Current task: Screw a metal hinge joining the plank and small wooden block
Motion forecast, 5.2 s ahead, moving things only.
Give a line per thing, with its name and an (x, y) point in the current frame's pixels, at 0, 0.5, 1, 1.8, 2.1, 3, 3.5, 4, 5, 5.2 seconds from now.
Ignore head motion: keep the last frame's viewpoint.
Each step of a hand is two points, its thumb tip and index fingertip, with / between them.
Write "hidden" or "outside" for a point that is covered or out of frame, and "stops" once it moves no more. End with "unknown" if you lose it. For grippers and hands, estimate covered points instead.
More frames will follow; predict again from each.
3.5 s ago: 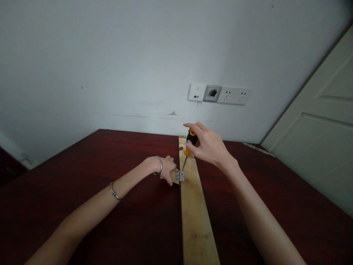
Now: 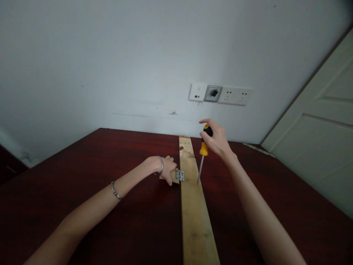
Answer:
yellow and black screwdriver: (204, 149) (198, 164) (197, 165) stops
small metal screw: hidden hidden hidden hidden hidden (165, 155) hidden hidden (95, 169) (95, 169)
left hand: (170, 187)/(172, 171) (171, 182)/(174, 166) (182, 172)/(180, 169) (181, 174)/(180, 172) (181, 172)/(180, 171) (162, 153)/(162, 153) (101, 159)/(103, 159) (100, 166)/(101, 167) (171, 189)/(176, 161) (173, 190)/(178, 165)
right hand: (202, 133)/(198, 125) (193, 150)/(191, 151) (191, 152)/(189, 153) (190, 154)/(188, 154) (190, 154)/(188, 154) (190, 154)/(188, 155) (189, 155)/(188, 155) (189, 155)/(187, 155) (187, 155)/(190, 149) (186, 157)/(191, 149)

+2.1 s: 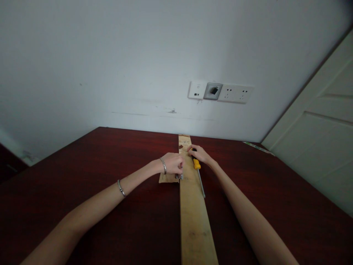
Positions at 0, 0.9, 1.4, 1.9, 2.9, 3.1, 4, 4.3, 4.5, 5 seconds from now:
yellow and black screwdriver: (197, 165) (197, 164) (197, 165) (197, 165) (195, 164) (195, 164) (197, 148) (196, 144) (191, 150) (189, 152)
small metal screw: hidden (164, 154) hidden hidden (95, 166) stops
left hand: (180, 171)/(179, 169) (161, 152)/(161, 152) (100, 157)/(102, 157) (99, 165)/(101, 165) (170, 188)/(175, 160) (172, 188)/(177, 164) (172, 186)/(174, 169) stops
right hand: (190, 152)/(188, 153) (190, 153)/(188, 153) (188, 154)/(187, 154) (188, 154)/(187, 154) (186, 153)/(190, 147) (185, 156)/(190, 147) (194, 140)/(200, 127) (196, 137)/(204, 116) (191, 143)/(196, 121) (188, 146)/(190, 125)

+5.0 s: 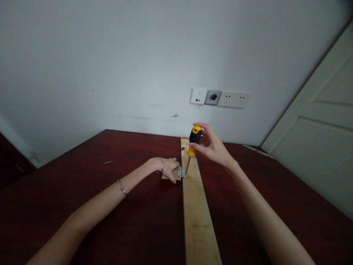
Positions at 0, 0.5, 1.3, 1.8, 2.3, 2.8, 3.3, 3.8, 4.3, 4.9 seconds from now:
right hand: (191, 145)/(193, 127) (190, 146)/(191, 127) (189, 147)/(189, 128) (190, 149)/(188, 128) (188, 146)/(188, 131) (190, 144)/(186, 128) (190, 146)/(186, 130) stops

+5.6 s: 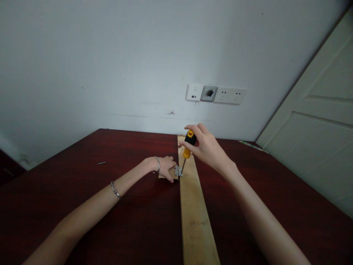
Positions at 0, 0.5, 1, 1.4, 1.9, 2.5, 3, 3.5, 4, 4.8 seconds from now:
yellow and black screwdriver: (187, 152) (187, 153) (189, 148) (199, 156) (192, 168) (193, 170) (195, 182) stops
right hand: (184, 142)/(184, 129) (186, 144)/(183, 126) (192, 141)/(189, 120) (195, 143)/(193, 132) (187, 157)/(185, 149) (187, 165)/(181, 158) (184, 175)/(174, 168) (184, 174)/(175, 169) (184, 172)/(174, 164) (183, 174)/(174, 163)

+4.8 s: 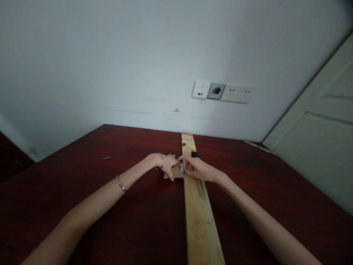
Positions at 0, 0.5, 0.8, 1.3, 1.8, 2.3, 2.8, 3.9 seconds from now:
small metal screw: hidden hidden hidden hidden hidden (186, 170) (193, 160) (183, 158)
left hand: (173, 183)/(180, 165) (173, 183)/(180, 165) (173, 183)/(180, 165) (173, 183)/(180, 165) (173, 183)/(179, 166) (172, 182)/(180, 164) (178, 168)/(183, 154) (182, 161)/(184, 162)
right hand: (188, 172)/(178, 161) (187, 171)/(179, 161) (187, 171)/(178, 161) (188, 173)/(178, 163) (188, 173)/(178, 165) (190, 170)/(181, 163) (195, 159)/(188, 146) (185, 159)/(180, 139)

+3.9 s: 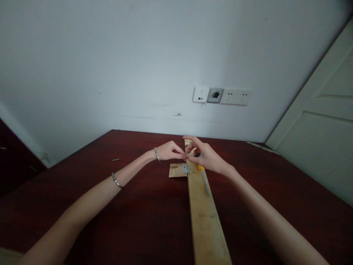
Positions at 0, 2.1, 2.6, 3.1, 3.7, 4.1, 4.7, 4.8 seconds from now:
yellow and black screwdriver: (201, 169) (200, 167) (200, 167) (199, 139) (188, 141) (186, 143) stops
small metal screw: (186, 156) (112, 161) stops
left hand: (186, 159)/(187, 160) (163, 175)/(164, 156) (180, 183)/(180, 165) stops
right hand: (188, 157)/(182, 138) (195, 161)/(196, 154) (196, 162)/(196, 154) (198, 133)/(207, 117) (188, 139)/(195, 121) (187, 141)/(191, 123) stops

